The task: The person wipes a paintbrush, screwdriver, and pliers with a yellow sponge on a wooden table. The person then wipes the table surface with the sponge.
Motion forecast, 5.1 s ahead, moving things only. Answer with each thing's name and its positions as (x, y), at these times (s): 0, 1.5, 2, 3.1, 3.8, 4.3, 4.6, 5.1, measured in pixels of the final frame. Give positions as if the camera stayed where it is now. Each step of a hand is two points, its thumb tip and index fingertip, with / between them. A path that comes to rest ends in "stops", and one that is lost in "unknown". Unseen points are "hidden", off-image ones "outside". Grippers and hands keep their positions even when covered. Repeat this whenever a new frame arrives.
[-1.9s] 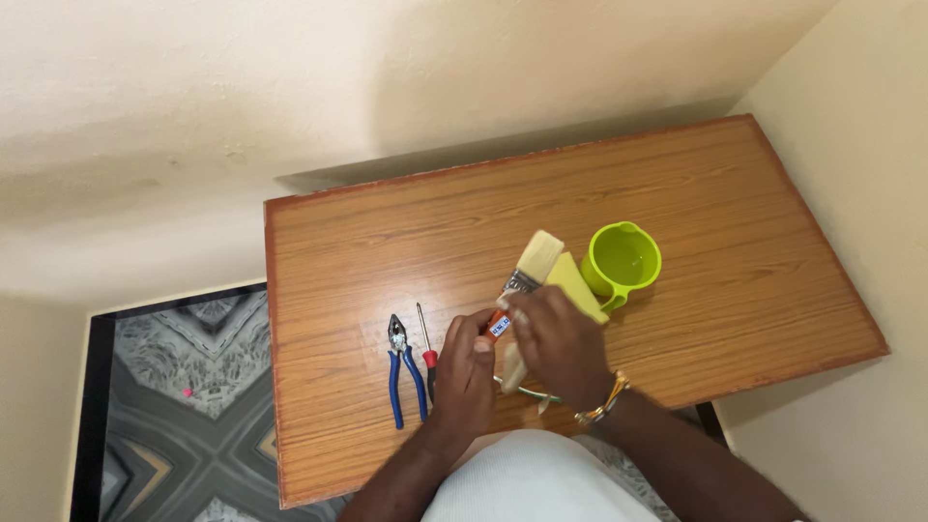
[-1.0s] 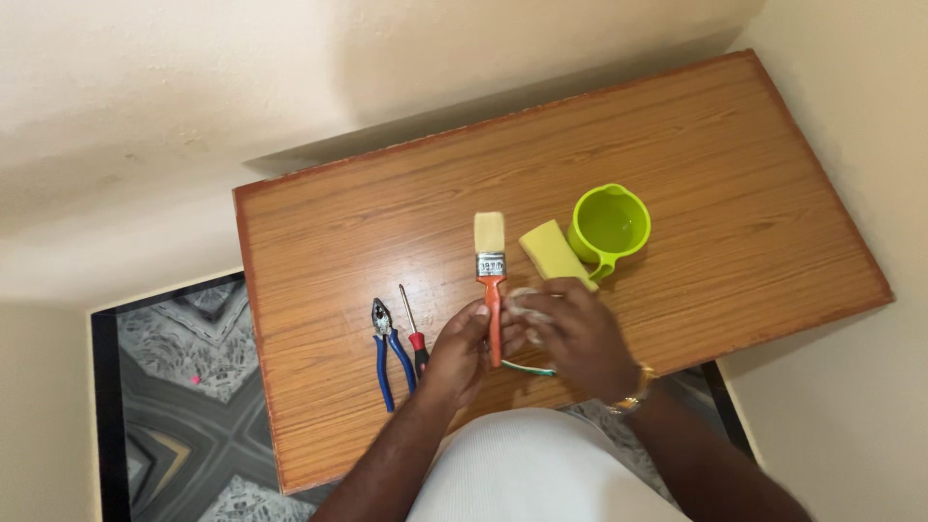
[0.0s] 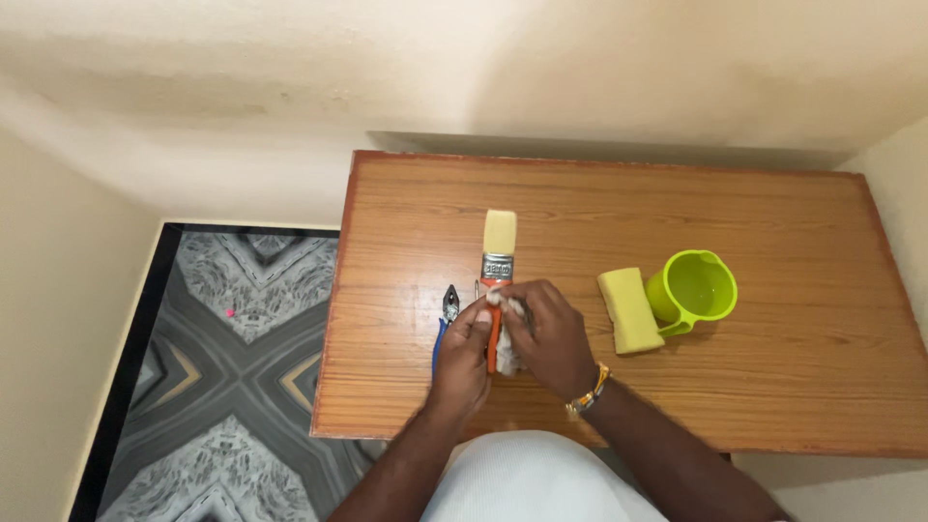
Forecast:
orange-handled paintbrush: (496, 284) outside outside outside outside outside outside outside
off-white cloth rag: (506, 334) outside outside outside outside outside outside outside
left hand: (485, 314)/(502, 294) outside outside outside outside outside outside outside
right hand: (509, 307)/(508, 290) outside outside outside outside outside outside outside

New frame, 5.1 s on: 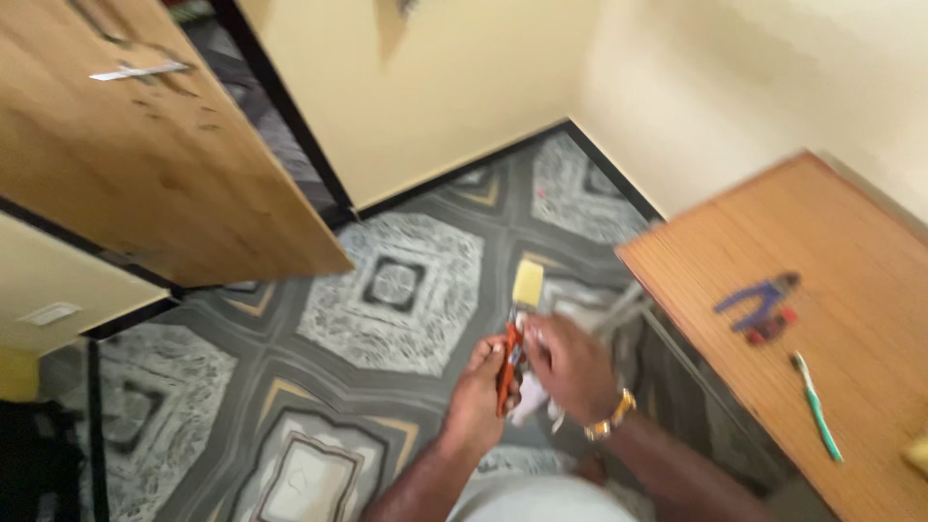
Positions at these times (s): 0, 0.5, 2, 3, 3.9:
orange-handled paintbrush: (518, 326) (590, 321) (830, 298) (836, 319) (784, 326)
off-white cloth rag: (532, 389) (585, 397) (808, 379) (901, 516) (879, 508)
left hand: (496, 347)/(510, 342) (567, 341)/(577, 329) (815, 304)/(836, 312) (829, 321)/(824, 329) (780, 337)/(773, 332)
right hand: (528, 339)/(529, 327) (591, 370)/(588, 352) (834, 389)/(830, 372) outside (789, 423)/(793, 419)

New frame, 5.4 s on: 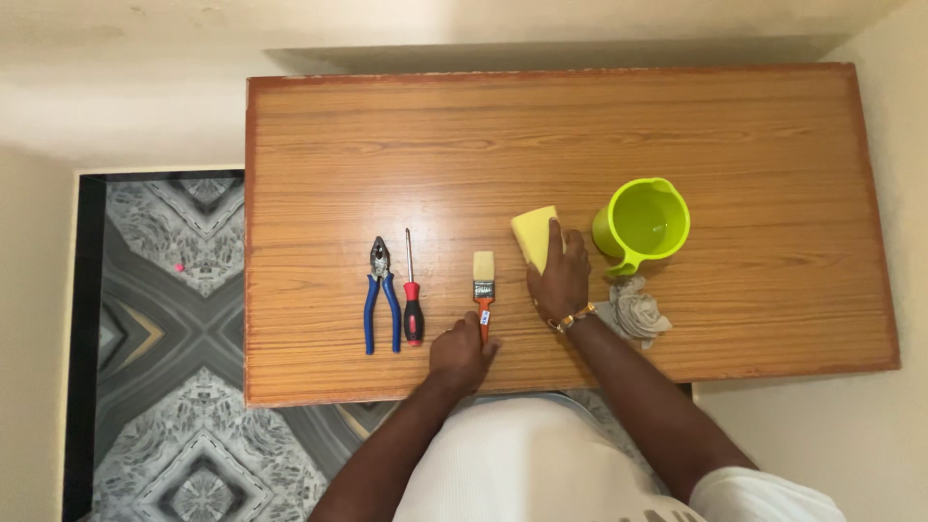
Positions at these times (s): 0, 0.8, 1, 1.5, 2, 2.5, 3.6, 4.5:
orange-handled paintbrush: (484, 302) (474, 297) (475, 301) (469, 278) (474, 272) (479, 243) (465, 245) (513, 247)
yellow sponge: (539, 242) (502, 291) (493, 295) (506, 282) (494, 279) (470, 304) (555, 311) (509, 300)
left hand: (498, 341)/(474, 326) (474, 333)/(462, 326) (473, 335)/(460, 329) (456, 304)/(462, 299) (434, 286)/(471, 295) (409, 272)/(467, 262) (446, 280)/(470, 275) (475, 292)/(493, 306)
right hand: (530, 266)/(552, 217) (510, 320)/(493, 281) (501, 319)/(479, 284) (495, 309)/(495, 260) (500, 308)/(477, 261) (487, 333)/(459, 282) (549, 309)/(554, 238) (514, 330)/(489, 287)

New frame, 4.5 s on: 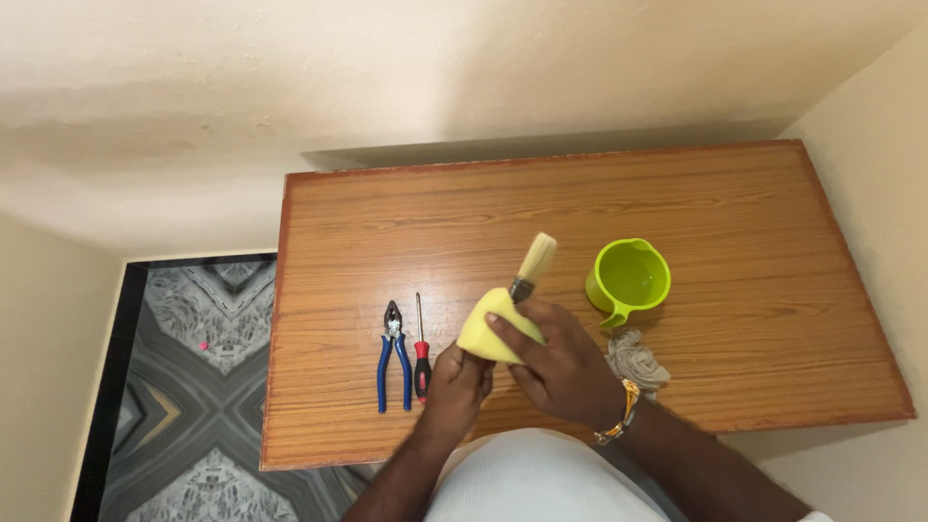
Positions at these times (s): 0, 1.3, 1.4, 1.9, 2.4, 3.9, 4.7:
orange-handled paintbrush: (513, 300) (510, 303) (501, 299) (511, 300) (498, 308) (479, 304) (484, 305)
yellow sponge: (508, 335) (515, 364) (515, 356) (515, 343) (572, 388) (545, 383) (546, 334)
left hand: (481, 341)/(498, 354) (467, 327)/(499, 334) (449, 325)/(493, 333) (449, 321)/(505, 336) (501, 343)/(500, 313) (476, 319)/(479, 308) (477, 324)/(487, 305)
right hand: (514, 366)/(490, 321) (518, 389)/(496, 336) (526, 378)/(505, 326) (521, 370)/(499, 327) (562, 385)/(552, 327) (534, 388)/(513, 340) (534, 332)/(527, 292)

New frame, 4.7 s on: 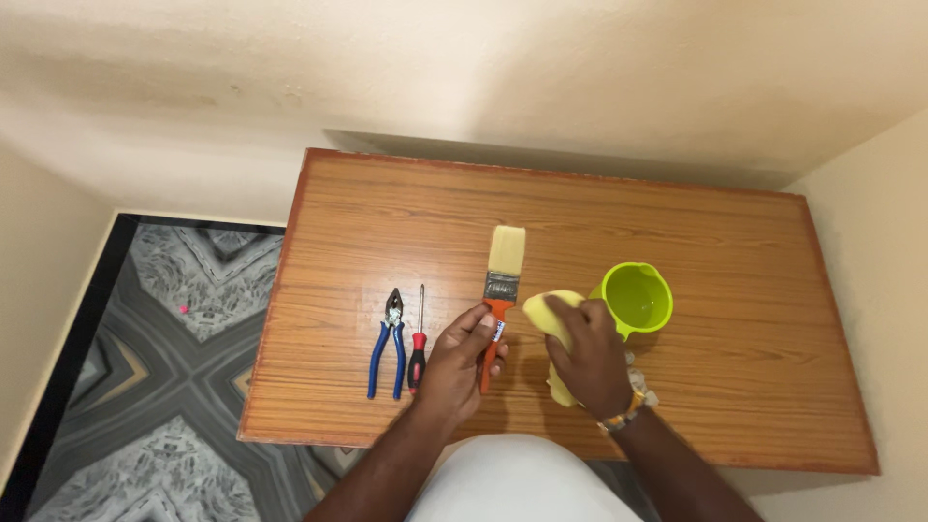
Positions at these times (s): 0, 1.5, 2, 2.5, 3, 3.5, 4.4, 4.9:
orange-handled paintbrush: (500, 302) (505, 319) (495, 316) (480, 306) (496, 316) (492, 312) (506, 337) (510, 339)
yellow sponge: (558, 338) (586, 374) (591, 403) (602, 430) (589, 421) (600, 433) (624, 389) (601, 392)
left hand: (492, 319)/(502, 303) (498, 333)/(510, 304) (491, 328)/(500, 297) (476, 319)/(485, 287) (494, 326)/(506, 302) (492, 319)/(505, 296) (483, 322)/(515, 328) (490, 326)/(517, 332)
right hand: (546, 335)/(547, 294) (572, 363)/(565, 273) (574, 375)/(563, 288) (581, 408)/(554, 329) (575, 413)/(562, 319) (585, 425)/(576, 332) (609, 380)/(592, 310) (586, 380)/(570, 289)

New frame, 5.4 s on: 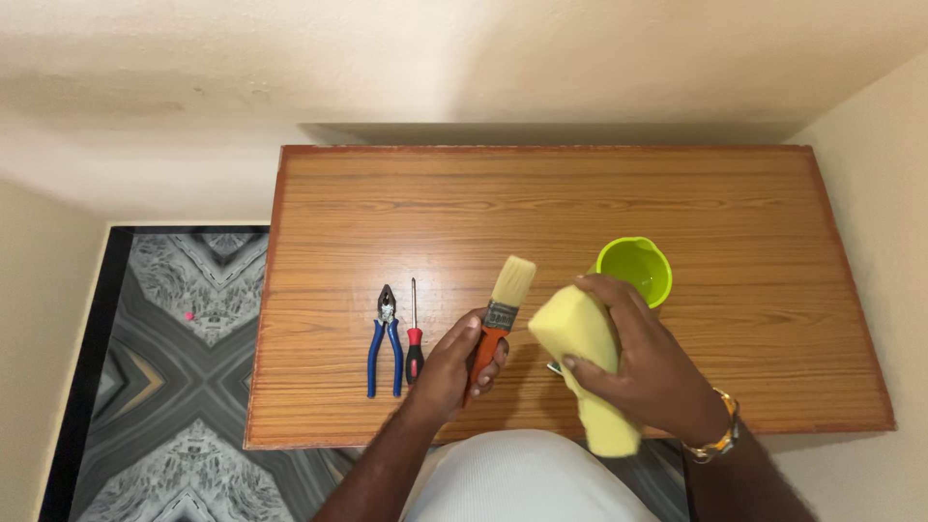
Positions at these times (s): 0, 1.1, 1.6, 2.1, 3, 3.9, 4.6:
orange-handled paintbrush: (496, 328) (501, 335) (503, 327) (486, 313) (474, 293) stops
yellow sponge: (587, 368) (542, 308) (521, 329) (539, 343) (513, 346) (545, 416) (561, 386)
left hand: (472, 315)/(506, 310) (512, 346)/(500, 312) (514, 349)/(512, 321) (478, 312)/(492, 313) (458, 292)/(479, 283) stops
right hand: (572, 360)/(580, 279) (548, 339)/(541, 298) (526, 347)/(515, 307) (530, 347)/(537, 298) (516, 357)/(505, 315) (526, 415)/(489, 336) (539, 384)/(526, 315)

